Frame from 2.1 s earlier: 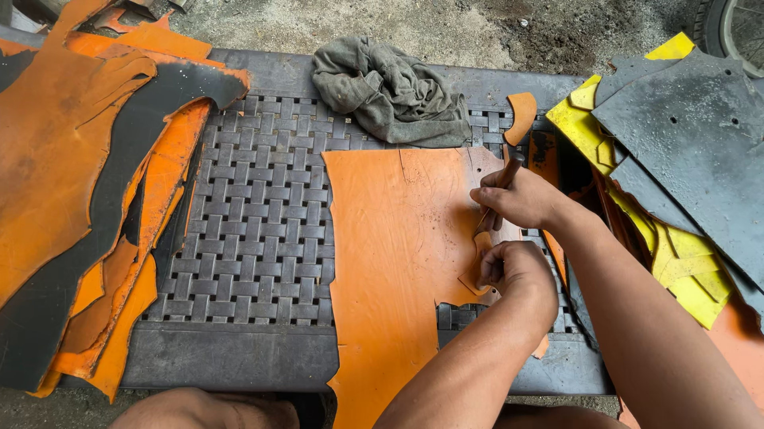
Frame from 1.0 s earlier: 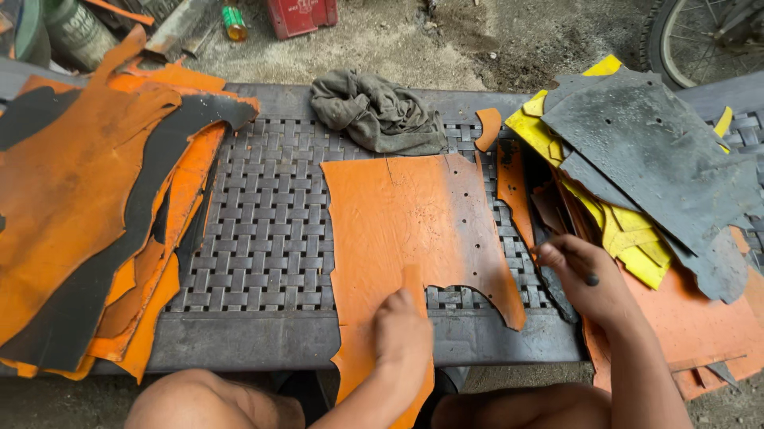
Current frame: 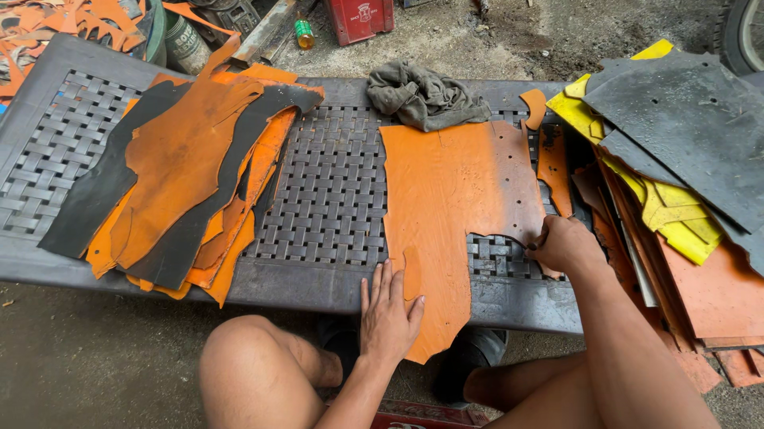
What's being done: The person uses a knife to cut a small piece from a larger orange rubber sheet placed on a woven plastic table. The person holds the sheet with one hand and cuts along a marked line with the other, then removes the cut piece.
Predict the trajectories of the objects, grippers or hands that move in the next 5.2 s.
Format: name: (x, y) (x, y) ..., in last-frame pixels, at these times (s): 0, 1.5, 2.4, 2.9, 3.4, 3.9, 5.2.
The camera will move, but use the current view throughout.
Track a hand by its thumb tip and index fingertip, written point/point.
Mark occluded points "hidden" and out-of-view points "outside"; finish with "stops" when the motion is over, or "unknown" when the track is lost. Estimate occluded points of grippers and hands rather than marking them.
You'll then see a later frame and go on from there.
wooden-handled pointed knife tool: (540, 241) (433, 266) (441, 293) (427, 251) (426, 245) stops
small curved orange template piece: (412, 272) (409, 247) (402, 244) (398, 237) (400, 231) stops
left hand: (420, 299)/(394, 271) (421, 276)/(398, 227) (394, 267)/(390, 255) (401, 252)/(396, 220) (380, 226)/(395, 212) (389, 239)/(394, 215) (395, 241)/(393, 215)
right hand: (528, 256)/(547, 241) (414, 272)/(424, 260) (430, 299)/(451, 294) (408, 255)/(408, 229) (407, 248)/(409, 228) stops

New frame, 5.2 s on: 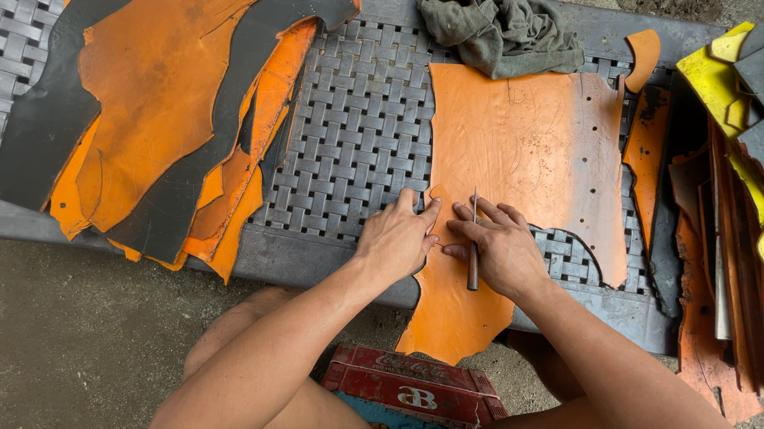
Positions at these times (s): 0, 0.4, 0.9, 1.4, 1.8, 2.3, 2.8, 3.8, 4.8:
wooden-handled pointed knife tool: (473, 249) (473, 250) (476, 247) (476, 248) (470, 249) (474, 251) (511, 186) (504, 238) (475, 290)
left hand: (435, 239)/(434, 202) (427, 225)/(437, 204) (431, 233)/(437, 207) (431, 233)/(437, 207) (432, 236)/(433, 202) (432, 243)/(439, 214) (430, 241)/(437, 226) (437, 232)/(436, 230) (443, 223)/(442, 221)
right hand: (448, 250)/(454, 224) (447, 251)/(455, 225) (448, 252)/(457, 226) (449, 253)/(456, 227) (449, 252)/(458, 228) (456, 249)/(458, 228) (487, 165)/(470, 180) (478, 213)/(479, 231) (451, 257)/(451, 271)

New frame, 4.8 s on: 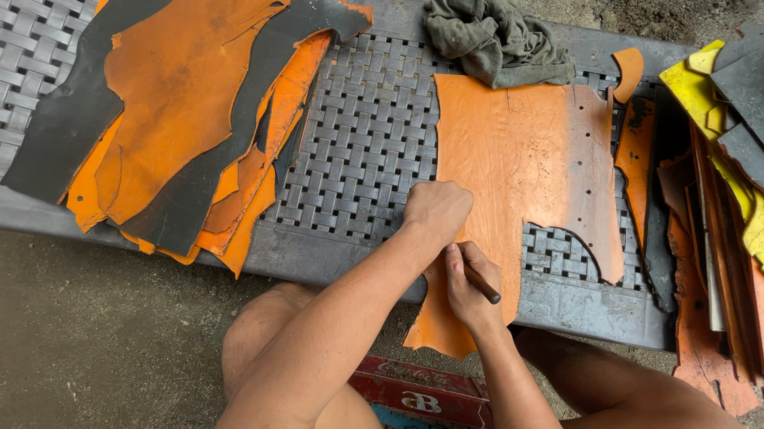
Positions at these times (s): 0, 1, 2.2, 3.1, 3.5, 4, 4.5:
wooden-handled pointed knife tool: (474, 278) (451, 175) (417, 189) (443, 140) (471, 135) (560, 211) (592, 238)
small curved orange template piece: hidden (451, 225) (447, 225) (445, 213) (443, 216) (444, 236) (448, 266)
left hand: (441, 217)/(441, 215) (490, 234)/(486, 234) (502, 233)/(492, 231) (460, 227)/(453, 201) (460, 231)/(451, 225) (431, 271)/(433, 253) (421, 270)/(434, 233)
right hand: (451, 246)/(450, 261) (424, 193)/(426, 205) (404, 199)/(415, 197) (419, 153)/(425, 165) (442, 140)/(454, 160) (526, 209)/(537, 216) (559, 234)/(565, 239)

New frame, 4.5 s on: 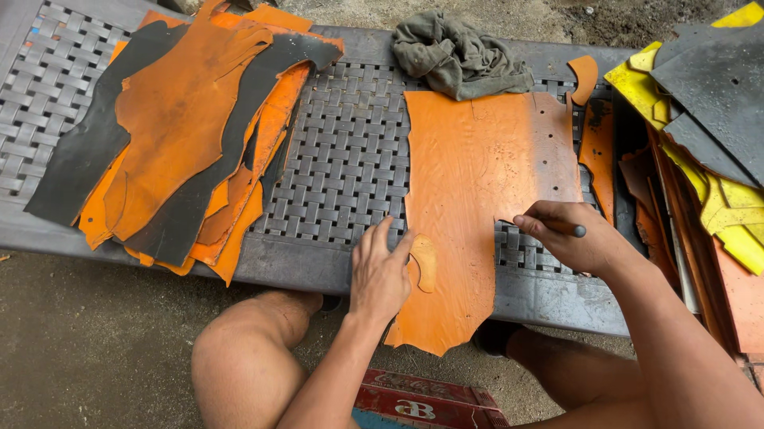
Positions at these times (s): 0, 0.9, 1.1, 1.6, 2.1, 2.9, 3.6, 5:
wooden-handled pointed knife tool: (549, 225) (480, 231) (478, 232) stops
small curved orange template piece: (424, 261) (450, 215) stops
left hand: (400, 266)/(410, 231) (440, 239)/(441, 208) (441, 235)/(443, 204) (439, 236)/(442, 206) (438, 238)/(439, 205) (436, 236)/(440, 205) (429, 229)/(441, 207) (419, 227)/(441, 209)
right hand: (518, 223)/(528, 230) (453, 250)/(457, 212) (451, 249)/(457, 214) (449, 249)/(455, 213) stops

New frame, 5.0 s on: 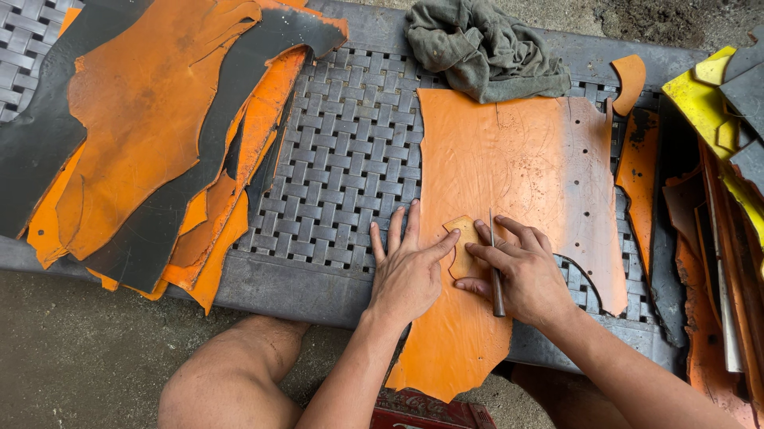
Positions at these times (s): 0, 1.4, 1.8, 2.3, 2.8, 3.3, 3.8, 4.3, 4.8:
wooden-handled pointed knife tool: (495, 272) (521, 192) (521, 190) (554, 248) (525, 199) (526, 255) (511, 347) (461, 337) (690, 347)
left hand: (431, 257)/(458, 237) (445, 265)/(454, 239) (447, 263)/(456, 237) (446, 265)/(456, 238) (448, 260)/(455, 239) (447, 261)/(446, 255) (463, 251)/(464, 252) (472, 247)/(470, 252) (481, 246)/(481, 247)
right hand: (461, 289)/(474, 248) (497, 173)/(492, 202) (499, 172)/(494, 201) (528, 217)/(510, 239) (505, 177)/(494, 205) (503, 227)/(501, 252) (495, 314)/(482, 305) (450, 304)/(456, 289) (667, 280)/(627, 273)

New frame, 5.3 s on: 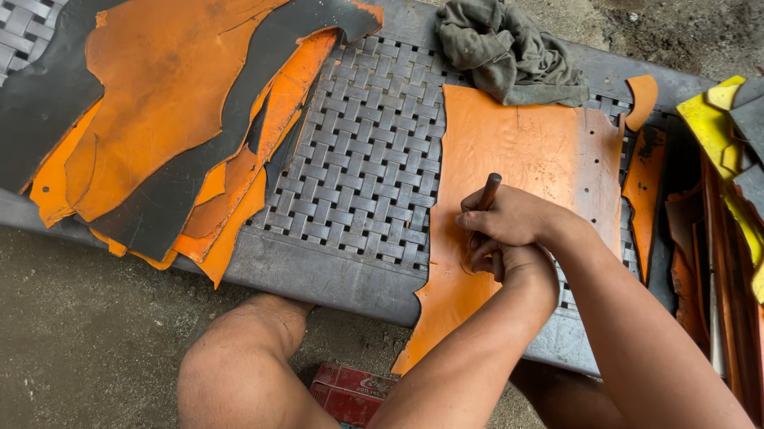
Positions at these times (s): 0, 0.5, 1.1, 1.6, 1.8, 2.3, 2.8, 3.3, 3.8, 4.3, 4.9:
wooden-handled pointed knife tool: (482, 209) (475, 214) (493, 168) (497, 171) (494, 170) (635, 185) (683, 321) (682, 318) (545, 286) stops
small curved orange template piece: (473, 256) (470, 254) (472, 240) (472, 241) (472, 242) (469, 238) (440, 288) (443, 297) (519, 243) (516, 237) (514, 237)
left hand: (496, 262)/(491, 252) (495, 262)/(487, 250) (492, 262)/(482, 252) (497, 265)/(484, 230) (492, 263)/(483, 235) (496, 266)/(488, 257) (426, 319)/(423, 277) (449, 325)/(447, 285) (510, 268)/(513, 233) stops
right hand: (458, 221)/(474, 234) (456, 225)/(472, 237) (461, 170)/(469, 192) (468, 171)/(475, 192) (467, 174)/(473, 192) (569, 177)/(576, 185) (634, 314)/(633, 310) (635, 303)/(627, 300) (517, 287)/(524, 251) (521, 278)/(525, 247) (522, 277)/(525, 246)

